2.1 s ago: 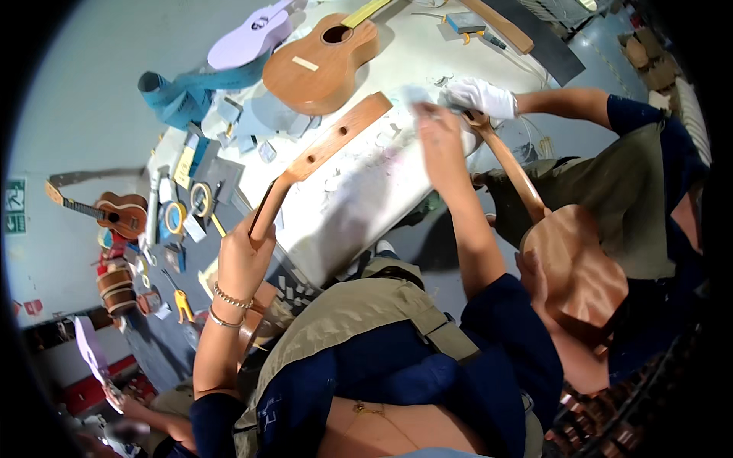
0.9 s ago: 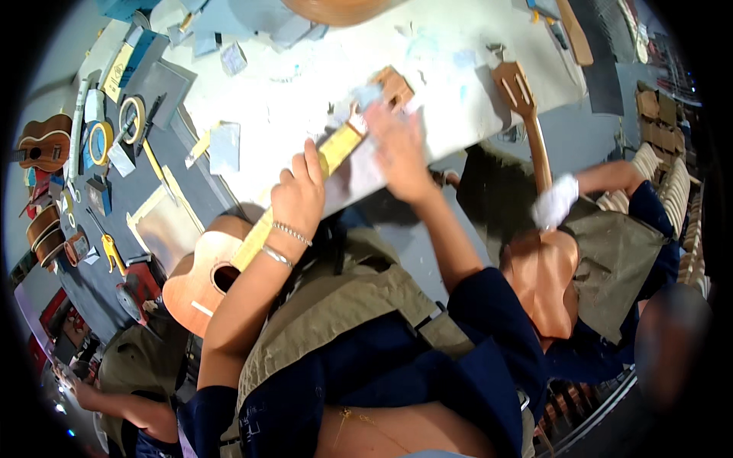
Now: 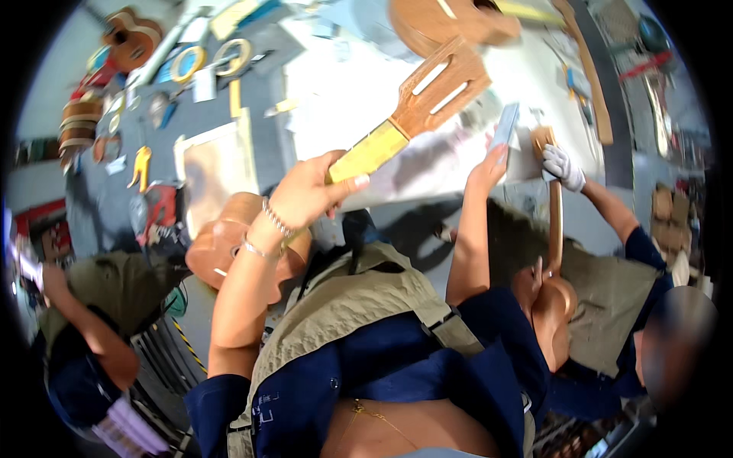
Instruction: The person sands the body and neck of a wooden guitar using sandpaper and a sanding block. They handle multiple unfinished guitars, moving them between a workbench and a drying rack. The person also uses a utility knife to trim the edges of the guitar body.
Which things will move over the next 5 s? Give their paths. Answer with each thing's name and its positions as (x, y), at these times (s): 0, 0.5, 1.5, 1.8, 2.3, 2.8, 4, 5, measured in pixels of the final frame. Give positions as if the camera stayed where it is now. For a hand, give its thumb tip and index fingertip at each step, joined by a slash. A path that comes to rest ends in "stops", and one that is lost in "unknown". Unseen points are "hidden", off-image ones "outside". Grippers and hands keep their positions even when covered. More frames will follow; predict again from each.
wooden ukulele with slotted headstock and taped fretboard: (315, 189) (178, 366) (258, 434) (271, 428) (278, 423) (276, 419) outside outside
yellow air blow gun: (142, 165) (142, 165) (142, 165) (144, 157) (92, 390) (249, 449) (257, 425) (258, 422)
left hand: (368, 180)/(355, 171) (143, 339)/(149, 328) (246, 439)/(247, 437) (258, 439)/(259, 436) (270, 433)/(270, 432) (265, 420)/(268, 423) outside outside
right hand: (501, 144)/(494, 132) (294, 146)/(289, 98) (160, 150)/(168, 148) (163, 143)/(168, 142) (83, 312)/(100, 325) (261, 421)/(250, 404) (272, 407)/(269, 386) (272, 413)/(271, 394)

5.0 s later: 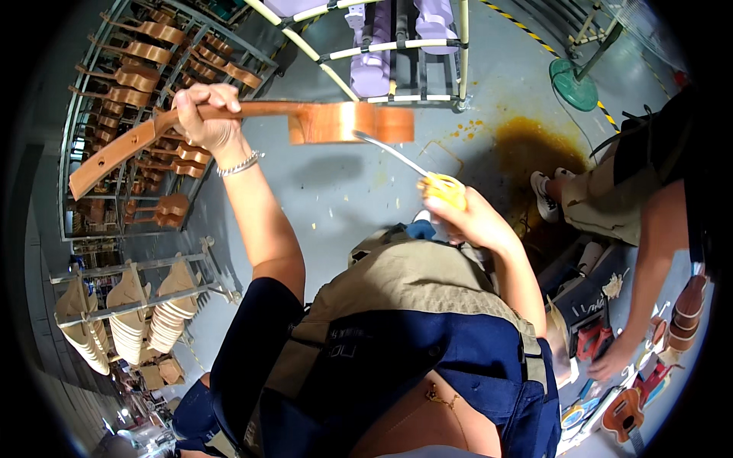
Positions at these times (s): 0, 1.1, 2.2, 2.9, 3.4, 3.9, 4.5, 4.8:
wooden ukulele with slotted headstock and taped fretboard: (269, 111) (431, 129) (396, 161) (214, 155) (208, 132) (217, 91) stops
yellow air blow gun: (444, 190) (583, 248) (602, 361) stops
left hand: (177, 100)/(202, 97) (369, 58)/(366, 60) (381, 133)/(369, 117) (213, 138)/(215, 139) (202, 131)/(200, 129) (208, 89)/(210, 93) (207, 81)/(209, 82) (211, 80)/(211, 80)
right hand: (427, 195)/(441, 216) (580, 241)/(569, 217) (546, 236)/(546, 226) (461, 179)/(467, 182) (399, 131)/(406, 134) (332, 91)/(338, 93) (337, 120)/(344, 124) (325, 129)/(332, 133)

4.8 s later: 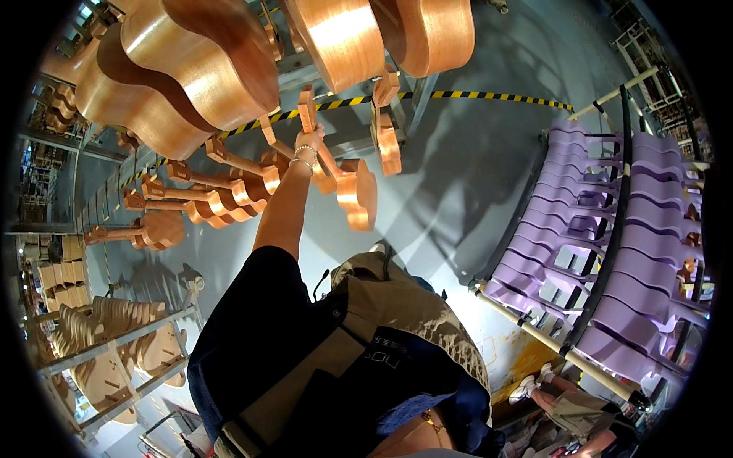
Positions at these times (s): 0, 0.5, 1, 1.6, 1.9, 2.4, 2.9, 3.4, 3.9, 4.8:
wooden ukulele with slotted headstock and taped fretboard: (337, 172) (341, 141) (352, 147) (352, 147) (352, 147) (352, 147) (352, 147) hidden hidden hidden
wooden ukulele with slotted headstock and taped fretboard: (289, 152) (289, 152) (297, 153) (346, 237) (416, 315) (510, 432) (531, 453) (520, 451) (523, 454) outside
left hand: (321, 128)/(320, 126) (335, 122)/(321, 121) (280, 127)/(271, 134) (362, 211)/(352, 202) (432, 308)/(428, 298) (521, 422)/(519, 413) outside outside/(504, 457) (511, 456)/(513, 455) (510, 457)/(512, 457)
right hand: (458, 357)/(458, 357) (450, 358)/(450, 358) (427, 363)/(427, 362) (396, 350)/(396, 349) (386, 364)/(383, 364) (381, 391)/(377, 388) (420, 418)/(416, 415) (445, 448)/(445, 445) outside outside

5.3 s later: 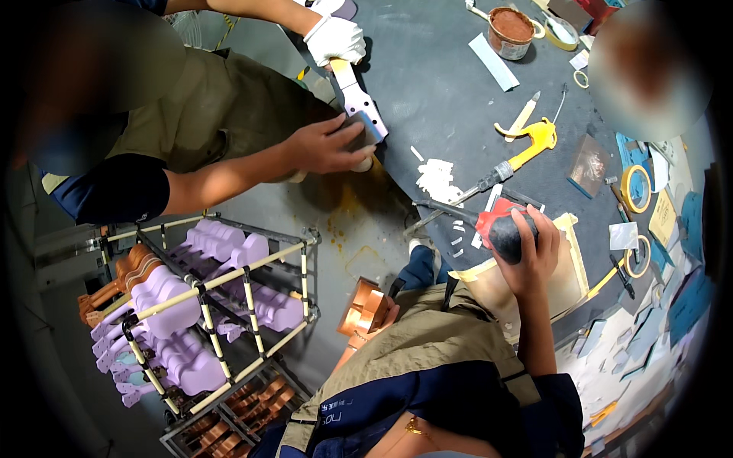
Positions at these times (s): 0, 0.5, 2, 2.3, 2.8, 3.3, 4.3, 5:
wooden ukulele with slotted headstock and taped fretboard: (364, 314) (371, 319) (374, 310) (374, 312) (376, 309) (374, 303) stops
left hand: (396, 306)/(391, 311) (402, 309)/(397, 316) (407, 300)/(401, 302) (406, 301)/(400, 302) (412, 301)/(407, 302) (409, 293)/(406, 294) (406, 291)/(402, 292) (404, 290)/(399, 291)

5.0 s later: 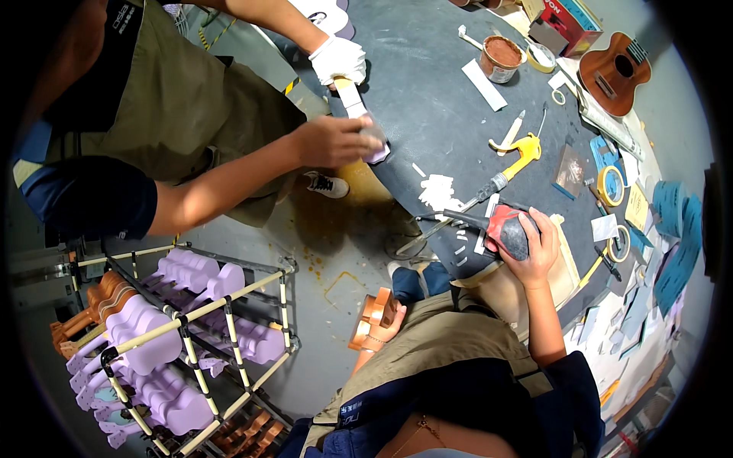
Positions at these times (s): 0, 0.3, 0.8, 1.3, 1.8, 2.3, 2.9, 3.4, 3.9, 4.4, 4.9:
wooden ukulele with slotted headstock and taped fretboard: (373, 321) (373, 322) (353, 329) (333, 336) (312, 356) (340, 373) (354, 364) (341, 353) (341, 356) (345, 357) (350, 366)
right hand: (505, 239)/(524, 217) (504, 239)/(524, 217) (500, 239)/(525, 214) (473, 277)/(495, 255) (398, 341)/(400, 327) (414, 341)/(414, 327) (419, 328)/(422, 320) (405, 324)/(402, 319) (400, 326)/(397, 319) (393, 335)/(392, 326) (396, 330)/(396, 321)

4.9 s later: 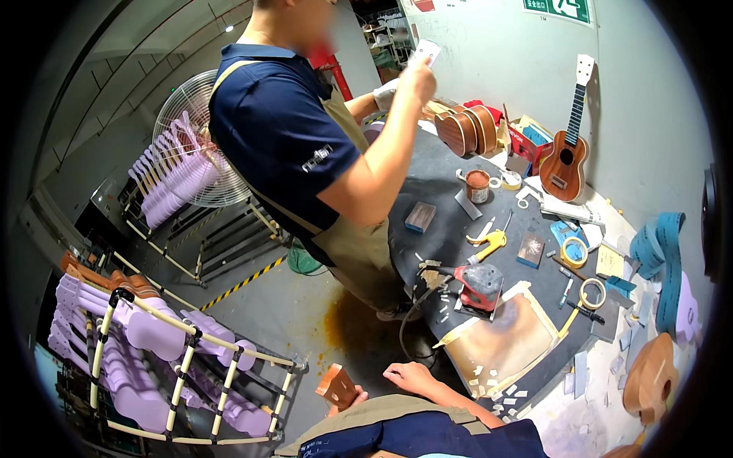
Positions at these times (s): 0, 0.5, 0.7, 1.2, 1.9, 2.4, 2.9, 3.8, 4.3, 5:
wooden ukulele with slotted headstock and taped fretboard: (337, 392) (335, 391) (331, 389) (331, 386) (264, 390) (269, 384) (289, 373) (352, 368) (349, 358) (363, 361)
left hand: (366, 393)/(363, 398) (363, 392)/(360, 399) (360, 390)/(356, 397) (360, 390)/(355, 397) (209, 377)/(216, 385) (153, 385)/(161, 393) (248, 360)/(258, 356) (301, 353)/(315, 345) (312, 341)/(323, 338) (312, 381)/(309, 345)
right hand: (386, 375)/(388, 373) (384, 377)/(386, 374) (384, 376)/(387, 373) (385, 377)/(387, 375) (403, 365)/(406, 361) (416, 336)/(396, 336) (440, 379)/(419, 370) (512, 394)/(493, 381) (511, 387)/(499, 378) (485, 404)/(493, 382)

